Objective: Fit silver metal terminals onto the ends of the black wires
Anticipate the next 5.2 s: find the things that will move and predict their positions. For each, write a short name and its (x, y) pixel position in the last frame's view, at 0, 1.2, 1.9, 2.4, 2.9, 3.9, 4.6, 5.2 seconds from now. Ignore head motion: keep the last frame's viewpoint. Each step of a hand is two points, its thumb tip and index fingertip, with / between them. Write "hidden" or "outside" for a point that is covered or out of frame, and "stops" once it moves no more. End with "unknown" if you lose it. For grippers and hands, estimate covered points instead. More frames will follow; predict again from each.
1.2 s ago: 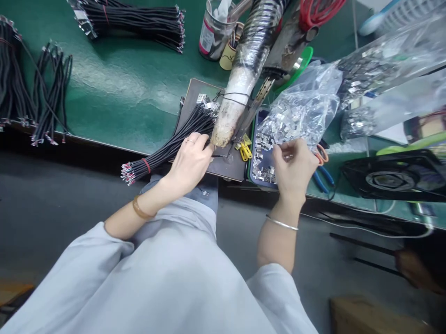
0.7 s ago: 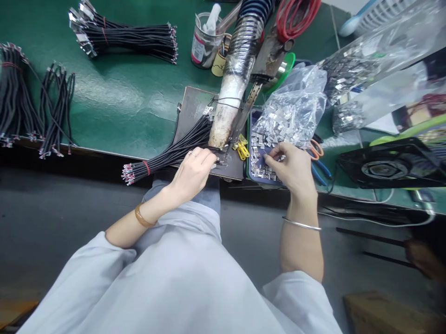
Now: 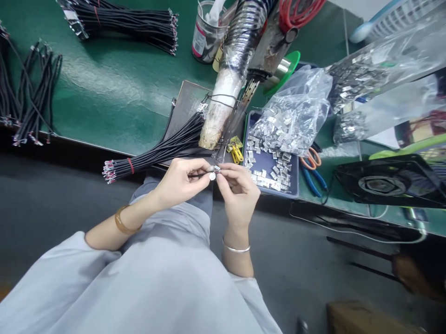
silver metal terminal: (217, 169) (226, 165) (217, 163) (217, 157) (218, 160) (221, 174) (218, 164) (217, 159)
left hand: (211, 174)/(213, 180) (216, 176)/(212, 176) (215, 165)/(213, 172) (214, 161)/(214, 167) (213, 162)/(215, 169) (212, 175)/(216, 181) (210, 168)/(210, 175) (211, 162)/(213, 169)
right hand: (218, 174)/(215, 176) (230, 174)/(226, 173) (214, 176)/(213, 180) (220, 169)/(218, 173) (219, 165)/(218, 169) (226, 169)/(228, 173) (235, 174)/(238, 172) (219, 165)/(218, 168)

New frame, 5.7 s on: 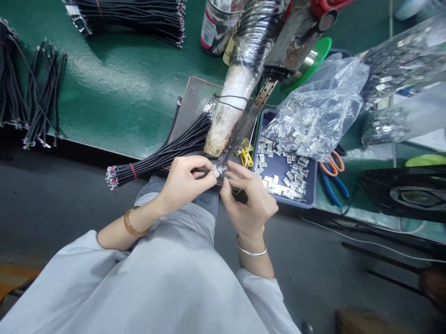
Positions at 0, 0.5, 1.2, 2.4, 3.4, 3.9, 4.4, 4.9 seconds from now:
silver metal terminal: (223, 169) (209, 185) hidden hidden hidden hidden hidden hidden
silver metal terminal: hidden hidden hidden hidden (231, 174) (221, 171) (223, 171) (235, 172)
left hand: (215, 173)/(216, 179) (210, 189)/(208, 195) (206, 170)/(209, 172) (221, 189)/(210, 185) (224, 176)/(214, 181) (222, 180)/(215, 181) (218, 182)/(213, 187) (230, 181)/(217, 182)
right hand: (224, 178)/(223, 188) (305, 192)/(299, 181) (274, 159)/(277, 161) (268, 165)/(272, 167) (235, 178)/(231, 183) (223, 177)/(220, 179) (225, 180)/(220, 182) (247, 184)/(237, 180)

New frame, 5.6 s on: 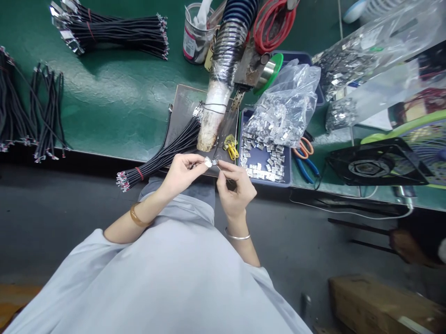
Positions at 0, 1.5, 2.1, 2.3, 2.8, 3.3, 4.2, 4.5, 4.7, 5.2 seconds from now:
right hand: (220, 172)/(217, 175) (217, 165)/(215, 170) stops

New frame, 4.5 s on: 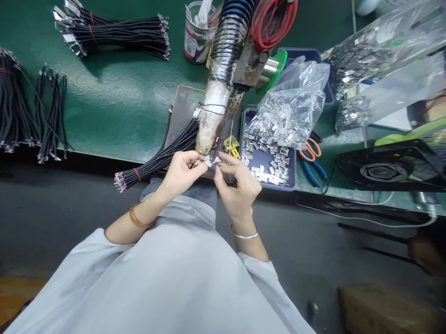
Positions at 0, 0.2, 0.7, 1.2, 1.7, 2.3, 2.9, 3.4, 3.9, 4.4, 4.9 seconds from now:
silver metal terminal: (215, 161) (215, 163) (214, 165) (213, 161) (215, 164) (216, 172) (215, 165) (215, 161) (215, 164) (194, 167) hidden
left hand: (212, 165)/(212, 167) (212, 166)/(210, 169) (215, 171)/(209, 173) (214, 165)/(210, 168) (210, 169)/(214, 171) (209, 175)/(207, 181) (209, 168)/(209, 174) (207, 164)/(211, 170) (208, 167)/(211, 171) (199, 167)/(194, 175) (205, 172)/(206, 174)
right hand: (217, 166)/(216, 174) (215, 169)/(215, 178) (217, 169)/(214, 173) (216, 165)/(213, 170) (216, 169)/(211, 173) (219, 163)/(223, 170) (226, 171)/(226, 171) (217, 167)/(216, 171) (219, 171)/(219, 178) (270, 161)/(273, 163) (256, 158)/(260, 160)

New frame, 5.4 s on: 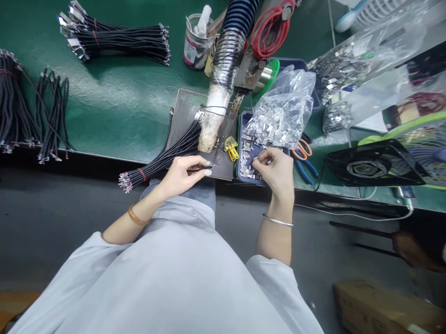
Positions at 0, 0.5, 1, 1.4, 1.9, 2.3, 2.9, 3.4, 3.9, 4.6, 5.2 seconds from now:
silver metal terminal: hidden (234, 166) (216, 167) (216, 167) (222, 165) (219, 165) (217, 162) (216, 160) (217, 161) (217, 163) (219, 171)
left hand: (211, 171)/(209, 172) (215, 170)/(210, 177) (213, 175)/(214, 180) (212, 176)/(215, 179) (217, 175)/(208, 175) (215, 168)/(210, 171) (217, 165)/(214, 167) (215, 162)/(214, 165) (213, 162)/(215, 165) (212, 166)/(216, 169) (213, 176)/(215, 179)
right hand: (254, 161)/(258, 163) (238, 167)/(236, 173) (217, 172)/(215, 174) (218, 173)/(217, 176) (229, 173)/(222, 171) (225, 174)/(222, 178) (219, 171)/(219, 175) (219, 170)/(217, 174) (218, 169)/(217, 172) (218, 170)/(217, 174) (222, 165)/(225, 171)

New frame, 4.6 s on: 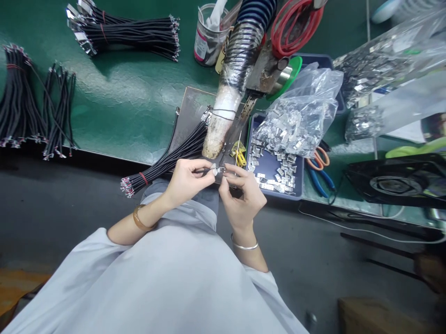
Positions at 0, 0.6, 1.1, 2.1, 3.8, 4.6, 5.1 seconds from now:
black wire bundle with red band: (167, 163) (167, 163) (167, 163) (167, 163) (96, 184) (147, 203) (142, 206)
silver metal terminal: (221, 170) (223, 179) (221, 174) (222, 169) hidden hidden hidden
left hand: (216, 173)/(220, 176) (216, 183)/(218, 186) (215, 176)/(218, 178) (214, 172)/(217, 176) (128, 206)/(126, 192) (139, 197)/(151, 201) (148, 203)/(148, 209)
right hand: (222, 177)/(220, 181) (227, 172)/(229, 179) (255, 184)/(257, 178) (222, 176)/(220, 182) outside (144, 183)/(153, 172) (143, 193)/(144, 197)

